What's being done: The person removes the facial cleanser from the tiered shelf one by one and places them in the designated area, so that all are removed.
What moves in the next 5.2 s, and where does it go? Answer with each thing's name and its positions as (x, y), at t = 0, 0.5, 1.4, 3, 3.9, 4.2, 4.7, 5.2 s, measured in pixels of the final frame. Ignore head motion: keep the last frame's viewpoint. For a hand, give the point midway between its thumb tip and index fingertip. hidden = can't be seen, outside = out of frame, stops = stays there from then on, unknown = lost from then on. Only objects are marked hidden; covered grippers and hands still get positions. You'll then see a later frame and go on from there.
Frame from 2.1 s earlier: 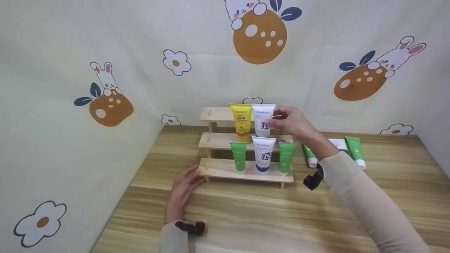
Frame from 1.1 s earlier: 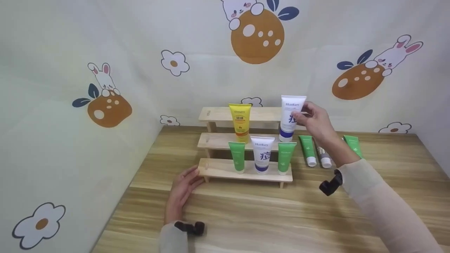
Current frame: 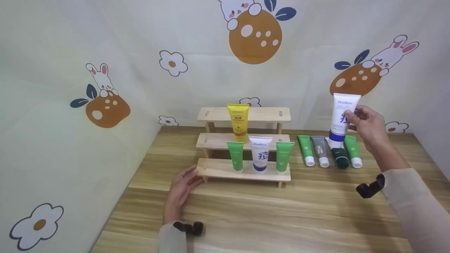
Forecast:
white cleanser tube with blue band: (342, 119) (360, 129) (371, 149) stops
right hand: (343, 109) (364, 117) (376, 136) (381, 131) (332, 97) (313, 95) (280, 97) (252, 104)

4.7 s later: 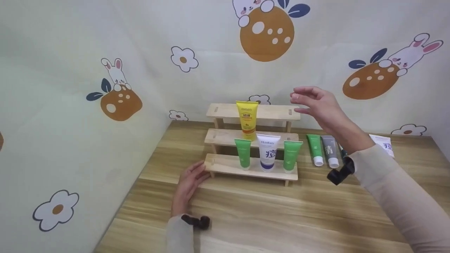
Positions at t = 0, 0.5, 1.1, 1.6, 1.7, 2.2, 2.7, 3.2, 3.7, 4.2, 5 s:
yellow cleanser tube: (247, 119) (247, 119) (248, 120) (248, 121) (248, 121) (255, 115) (279, 103) (305, 108) (321, 127) (327, 144) (325, 172)
right hand: (289, 96) (261, 102) (250, 110) (245, 114) (245, 114) (253, 108) (278, 92) (307, 95) (326, 113) (331, 129) (326, 154)

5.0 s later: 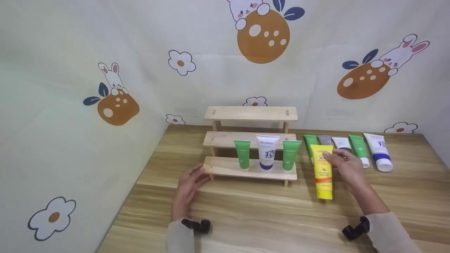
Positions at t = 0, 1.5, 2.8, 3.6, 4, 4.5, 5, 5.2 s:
yellow cleanser tube: (323, 171) (320, 186) (319, 185) (320, 186) stops
right hand: (324, 153) (320, 170) (320, 170) (320, 172) (323, 171) (318, 156) (310, 146) (305, 143)

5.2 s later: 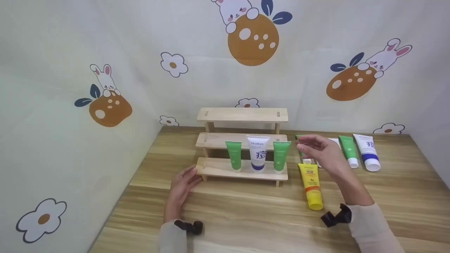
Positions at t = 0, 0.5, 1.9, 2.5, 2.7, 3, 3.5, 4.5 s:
green cleanser tube with white cap: (281, 157) (281, 157) (295, 157) (322, 154) (328, 156) (329, 167) (329, 182) (328, 187)
right hand: (295, 144) (284, 148) (296, 151) (324, 146) (329, 146) (330, 155) (328, 170) (326, 174)

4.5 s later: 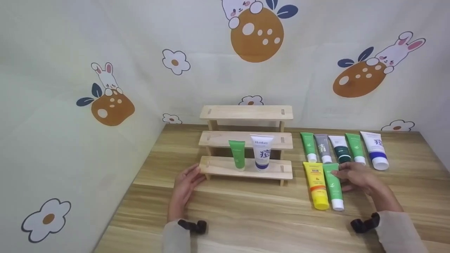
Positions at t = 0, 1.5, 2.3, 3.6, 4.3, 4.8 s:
right hand: (332, 173) (327, 158) (298, 142) (269, 138) (264, 142) (265, 143)

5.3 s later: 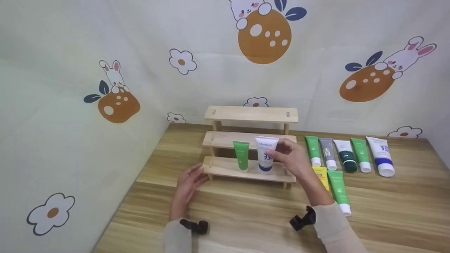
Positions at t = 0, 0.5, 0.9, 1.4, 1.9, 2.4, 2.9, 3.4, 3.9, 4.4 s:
white cleanser tube with blue band: (266, 155) (266, 155) (272, 157) (295, 162) (326, 161) (343, 164) (355, 168) (362, 175) (366, 183) (363, 189)
right hand: (266, 150) (266, 149) (273, 149) (296, 152) (328, 153) (345, 153) (357, 153) (361, 155) (364, 164) (360, 172)

